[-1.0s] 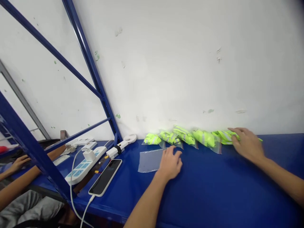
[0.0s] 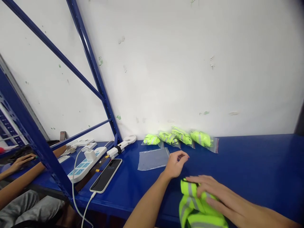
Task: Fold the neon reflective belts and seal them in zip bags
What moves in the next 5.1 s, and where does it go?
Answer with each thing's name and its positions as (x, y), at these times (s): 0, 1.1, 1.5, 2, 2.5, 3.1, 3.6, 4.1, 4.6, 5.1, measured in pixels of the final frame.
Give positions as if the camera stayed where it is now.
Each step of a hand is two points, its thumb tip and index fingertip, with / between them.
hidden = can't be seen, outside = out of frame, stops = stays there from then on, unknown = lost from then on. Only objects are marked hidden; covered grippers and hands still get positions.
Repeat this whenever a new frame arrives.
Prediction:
neon reflective belt with black buckle: (199, 206) (191, 182) (196, 184) (195, 182) (194, 179) (192, 183) (193, 185) (191, 186) (195, 187) (198, 190)
right hand: (210, 205)/(197, 195) (191, 149)/(189, 151) (194, 145)/(189, 142) (192, 158)/(185, 144) (196, 143)/(194, 143) (191, 160)/(185, 153) (194, 158)/(191, 140) (191, 155)/(189, 141) (194, 147)/(187, 143) (199, 160)/(194, 141)

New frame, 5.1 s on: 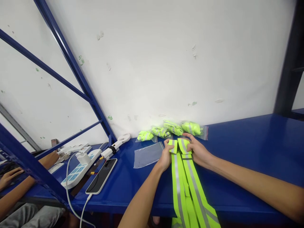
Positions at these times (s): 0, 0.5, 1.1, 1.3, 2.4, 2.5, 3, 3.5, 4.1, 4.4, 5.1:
neon reflective belt with black buckle: (187, 177) (189, 177) (177, 176) (177, 173) (177, 160) (177, 160) (174, 158) (179, 140) (181, 144) (182, 144) (181, 154)
left hand: (173, 143)/(171, 141) (175, 146)/(172, 141) (168, 142)/(169, 139) (167, 139)/(166, 132) (173, 144)/(168, 136) (174, 146)/(171, 138) (174, 150)/(173, 139) (173, 145)/(173, 137) (179, 154)/(176, 140) (179, 154)/(178, 144) (181, 158)/(176, 139)
right hand: (188, 149)/(183, 133) (182, 141)/(176, 134) (179, 146)/(176, 141) (182, 140)/(179, 134) (182, 144)/(177, 132) (181, 146)/(177, 135) (182, 143)/(179, 137) (184, 143)/(182, 128) (184, 142)/(183, 129) (184, 144)/(182, 133) (184, 158)/(175, 148)

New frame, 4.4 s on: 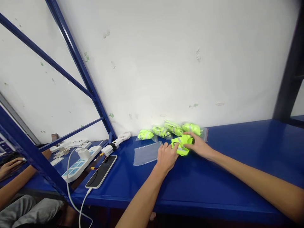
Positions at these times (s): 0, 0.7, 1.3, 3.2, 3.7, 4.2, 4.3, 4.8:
neon reflective belt with black buckle: (182, 144) (181, 154) (185, 152) (186, 149) (179, 149) (158, 150) (158, 150) (167, 154)
clear zip bag: (147, 153) (147, 153) (147, 153) (163, 153) (161, 151) (168, 151) (167, 151) (170, 153)
left hand: (179, 154)/(178, 144) (181, 158)/(177, 139) (187, 154)/(180, 143) (194, 159)/(184, 140) (186, 162)/(179, 140) (188, 159)/(185, 139) (188, 156)/(184, 137) (179, 139)/(178, 145)
right hand: (184, 145)/(183, 134) (184, 158)/(175, 147) (180, 144)/(180, 144) (186, 137)/(184, 140) (185, 141)/(184, 142) (181, 144)/(174, 145) (181, 143)/(174, 144) (178, 146)/(179, 145)

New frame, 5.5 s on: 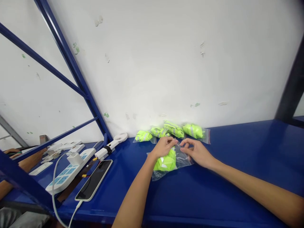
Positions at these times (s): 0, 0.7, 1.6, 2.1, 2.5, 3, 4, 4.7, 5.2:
neon reflective belt with black buckle: (165, 161) (166, 161) (167, 163) (166, 163) (166, 164) (167, 163) (166, 165) stops
left hand: (178, 140)/(174, 149) (177, 140)/(177, 147) (183, 147)/(180, 149) (181, 145)/(180, 149) (182, 146)/(179, 149) (177, 141)/(176, 149) (179, 147)/(179, 149) (180, 150)/(179, 154) (182, 152)/(181, 155)
right hand: (180, 149)/(181, 147) (180, 151)/(183, 157) (184, 151)/(186, 157) (182, 154)/(183, 157) (182, 154)/(187, 160) (181, 154)/(183, 159) (178, 150)/(182, 156) (178, 155)/(180, 158) (179, 155)/(185, 159)

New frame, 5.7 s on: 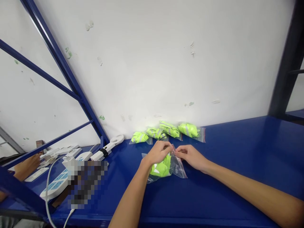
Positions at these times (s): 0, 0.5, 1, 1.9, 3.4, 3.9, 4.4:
neon reflective belt with black buckle: (161, 167) (161, 167) (161, 167) (161, 167) (152, 158) (152, 158) (147, 158)
clear zip bag: (165, 166) (165, 167) (165, 167) (165, 166) (158, 156) stops
right hand: (173, 153)/(176, 158) (174, 152)/(175, 157) (174, 152)/(175, 158) (175, 153)/(176, 157) (178, 148)/(185, 157) (177, 151)/(174, 153) (178, 153)/(171, 151)

